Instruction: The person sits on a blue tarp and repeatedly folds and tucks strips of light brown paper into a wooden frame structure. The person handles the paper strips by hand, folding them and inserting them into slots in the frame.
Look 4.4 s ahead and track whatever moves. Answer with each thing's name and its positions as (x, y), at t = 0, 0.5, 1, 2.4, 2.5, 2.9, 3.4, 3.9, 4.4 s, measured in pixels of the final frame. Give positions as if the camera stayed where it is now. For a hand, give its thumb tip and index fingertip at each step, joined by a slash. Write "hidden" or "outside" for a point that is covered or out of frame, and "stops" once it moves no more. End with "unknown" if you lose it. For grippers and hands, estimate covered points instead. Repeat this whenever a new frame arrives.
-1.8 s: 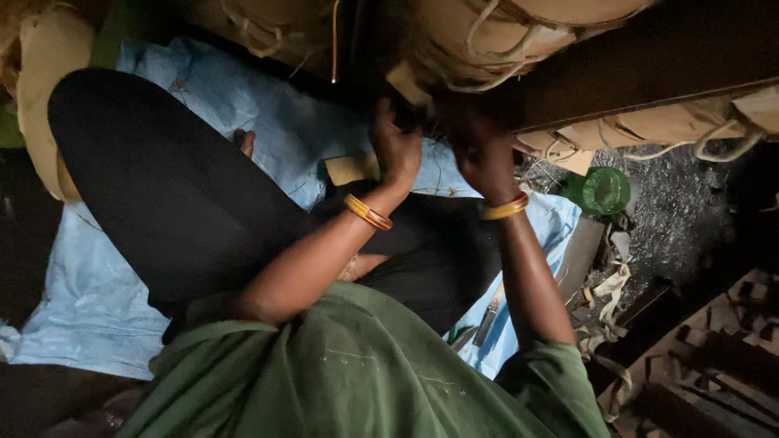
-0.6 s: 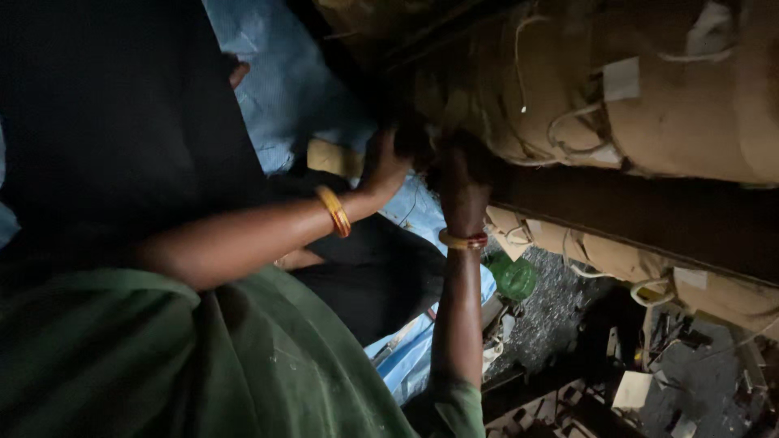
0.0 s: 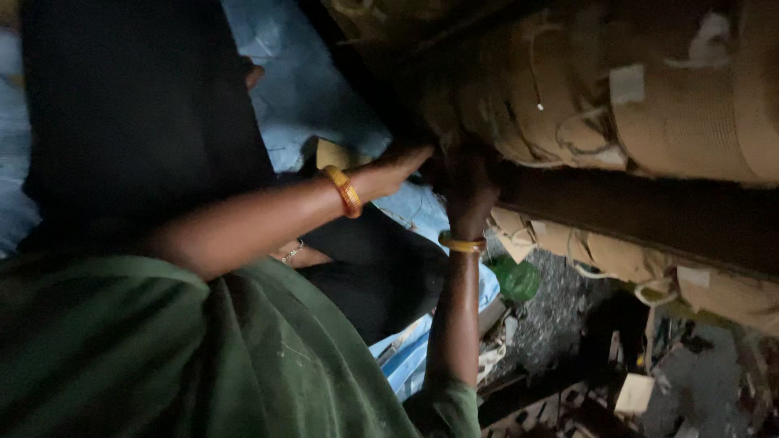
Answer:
short folded brown paper strip: hidden hidden (427, 172) (459, 120) (461, 121) (477, 161) (449, 165) (423, 170) (465, 126)
left hand: (434, 147)/(436, 144) (445, 156)/(436, 133) (421, 161)/(422, 195) (444, 147)/(437, 134) (442, 146)/(437, 136) (444, 147)/(439, 141) (428, 156)/(435, 137) (440, 154)/(447, 156) (444, 145)/(439, 130)
right hand: (452, 163)/(458, 154) (457, 159)/(465, 143) (452, 162)/(458, 149) (461, 160)/(473, 149) (457, 162)/(469, 153) (446, 167)/(456, 144) (445, 165)/(453, 146) (447, 172)/(456, 148) (454, 164)/(464, 158)

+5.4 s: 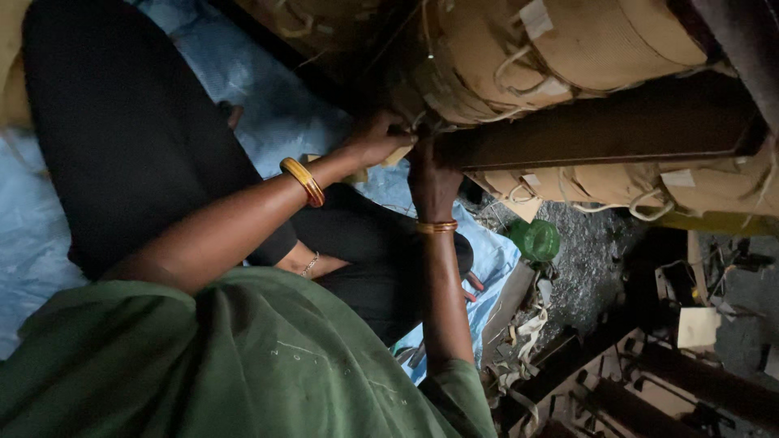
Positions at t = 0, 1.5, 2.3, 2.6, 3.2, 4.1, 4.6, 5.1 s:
short folded brown paper strip: (399, 151) (422, 121) (429, 123) (431, 127) hidden hidden hidden hidden
left hand: (417, 138)/(412, 129) (409, 115)/(402, 103) (417, 125)/(421, 118) (423, 123)/(413, 113) (415, 127)/(416, 115) (405, 124)/(406, 106) (402, 117)/(400, 121) (390, 102)/(397, 111)
right hand: (421, 151)/(423, 127) (411, 138)/(414, 123) (424, 143)/(429, 131) (413, 154)/(431, 136) (410, 142)/(411, 129) (543, 263)/(566, 244) (535, 246)/(567, 241) (406, 132)/(425, 128)

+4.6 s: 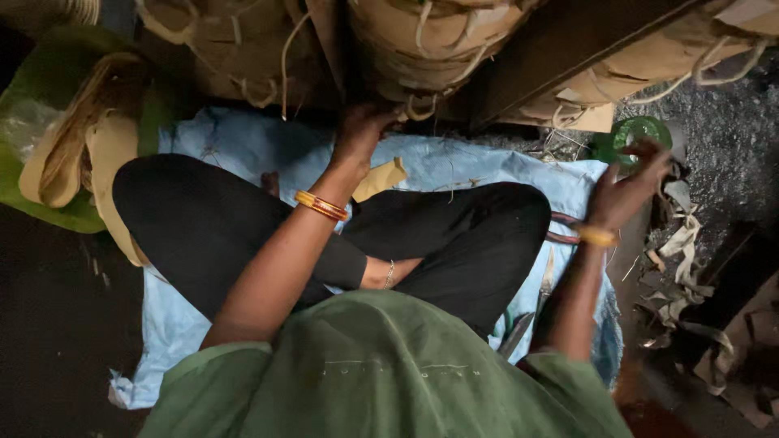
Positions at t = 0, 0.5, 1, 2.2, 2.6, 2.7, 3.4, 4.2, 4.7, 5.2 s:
long wide brown paper strip: (107, 176) (107, 176) (107, 176) (107, 176) (107, 176) (107, 176) (107, 176) (116, 192) (91, 214) (141, 203)
left hand: (394, 112)/(397, 115) (380, 102)/(394, 104) (395, 108)/(410, 104) (414, 120)/(415, 110) (410, 124)/(411, 106) (405, 126)/(406, 105) (403, 116)/(409, 117) (125, 229)/(72, 213) (38, 231)/(11, 201) (21, 171)/(25, 163)
right hand: (611, 164)/(651, 141) (396, 128)/(407, 117) (411, 124)/(415, 101) (412, 143)/(419, 116) (417, 137)/(435, 96) (421, 133)/(427, 96) (411, 187)/(415, 164) (248, 188)/(231, 170) (100, 281)/(85, 238) (178, 289)/(165, 270)

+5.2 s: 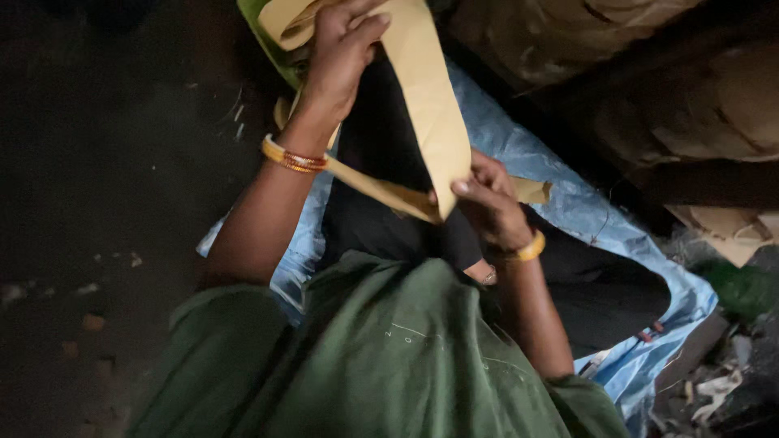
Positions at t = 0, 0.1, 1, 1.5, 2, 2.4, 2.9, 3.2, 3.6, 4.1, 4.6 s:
long wide brown paper strip: (425, 97) (435, 108) (463, 137) (465, 145) (421, 106) (431, 102) stops
torn-off folded brown paper strip: hidden hidden hidden hidden (604, 287) (634, 303) (641, 308) (635, 307) (635, 312) (637, 314) (589, 286)
left hand: (386, 13)/(392, 8) (381, 24)/outside (563, 253)/(561, 247) (586, 241)/(576, 233) (574, 215)/(559, 213) (608, 275)/(639, 257) (624, 268)/(634, 268) (617, 271)/(629, 276) (620, 275)/(626, 279) (617, 283)/(621, 286) (551, 259)/(554, 266)
right hand: (460, 190)/(440, 167) (498, 219)/(478, 196) (619, 313)/(620, 300) (662, 329)/(659, 326) (658, 335)/(651, 333) (670, 343)/(664, 340) (669, 356)/(673, 355) (656, 358)/(661, 357) (655, 351)/(660, 346) (677, 342)/(675, 339) (767, 307)/outside

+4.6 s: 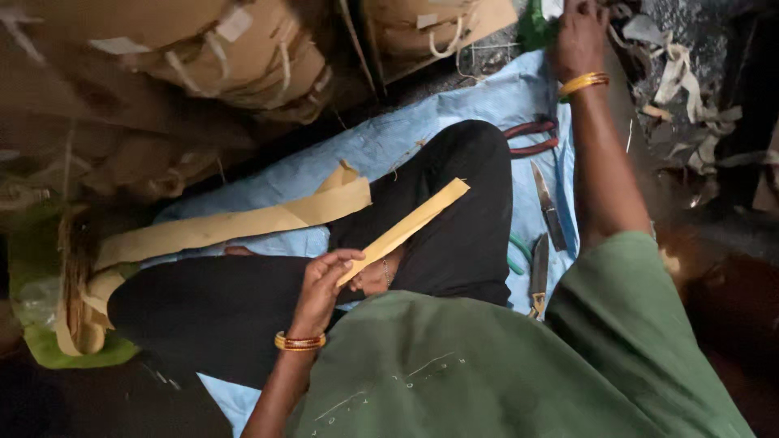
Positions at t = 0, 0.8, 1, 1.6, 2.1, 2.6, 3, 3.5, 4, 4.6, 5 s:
torn-off folded brown paper strip: (404, 230) (317, 234) (328, 256) (309, 266) (312, 186) (291, 176) (288, 170) (293, 153) (307, 156) (279, 148) (275, 143)
left hand: (349, 261)/(362, 256) (292, 203)/(298, 188) (295, 198)/(297, 172) (276, 207)/(284, 182) (276, 169)/(250, 135) (229, 127)/(209, 100) (248, 124)/(239, 105) (255, 132)/(239, 110) (264, 133)/(258, 110) (251, 137)/(240, 109) (255, 126)/(244, 107)
right hand: (560, 31)/outside (442, 163)/(432, 129) (358, 222)/(318, 193) (319, 193)/(266, 182) (316, 139)/(320, 137) (294, 107)/(288, 99) (281, 119)/(282, 110) (300, 119)/(296, 110) (311, 122)/(308, 115) (281, 121)/(286, 124) (291, 137)/(291, 125)

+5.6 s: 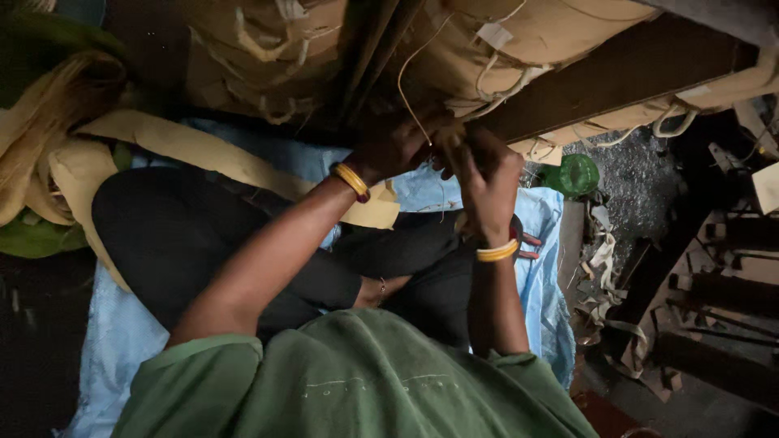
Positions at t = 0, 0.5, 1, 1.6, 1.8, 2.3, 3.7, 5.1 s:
torn-off folded brown paper strip: (452, 140) (448, 166) (459, 155) (483, 107) (462, 132) (471, 156) (455, 137) (483, 135)
left hand: (434, 138)/(452, 114) (437, 125)/(446, 102) (447, 128)/(461, 104) (442, 129)/(459, 109) (450, 133)/(461, 104) (442, 134)/(456, 116) (452, 134)/(461, 113) (455, 118)/(447, 104)
right hand: (460, 148)/(460, 142) (470, 128)/(474, 115) (469, 146)/(483, 120) (450, 141)/(471, 128) (447, 154)/(469, 137) (481, 184)/(477, 192) (476, 145)/(484, 115) (484, 129)/(483, 120)

